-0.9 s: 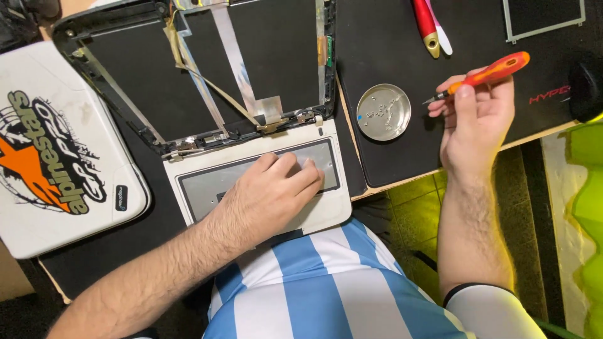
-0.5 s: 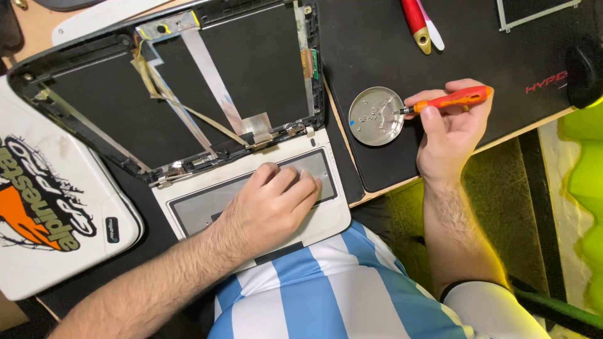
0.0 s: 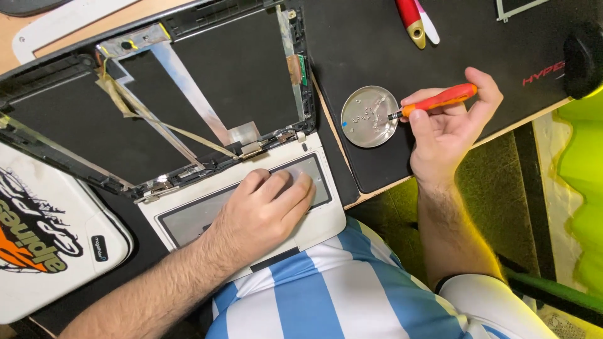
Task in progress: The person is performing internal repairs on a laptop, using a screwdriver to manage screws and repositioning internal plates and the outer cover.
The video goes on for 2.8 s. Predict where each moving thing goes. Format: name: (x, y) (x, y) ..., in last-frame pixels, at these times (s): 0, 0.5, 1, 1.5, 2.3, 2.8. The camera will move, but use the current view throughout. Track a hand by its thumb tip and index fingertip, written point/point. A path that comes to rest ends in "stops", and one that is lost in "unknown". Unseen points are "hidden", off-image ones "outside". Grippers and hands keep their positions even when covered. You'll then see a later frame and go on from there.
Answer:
right hand: (416, 105)/(465, 77) (425, 105)/(478, 71) (414, 107)/(466, 73) (419, 98)/(470, 76) (415, 99)/(462, 76) (425, 98)/(480, 75)

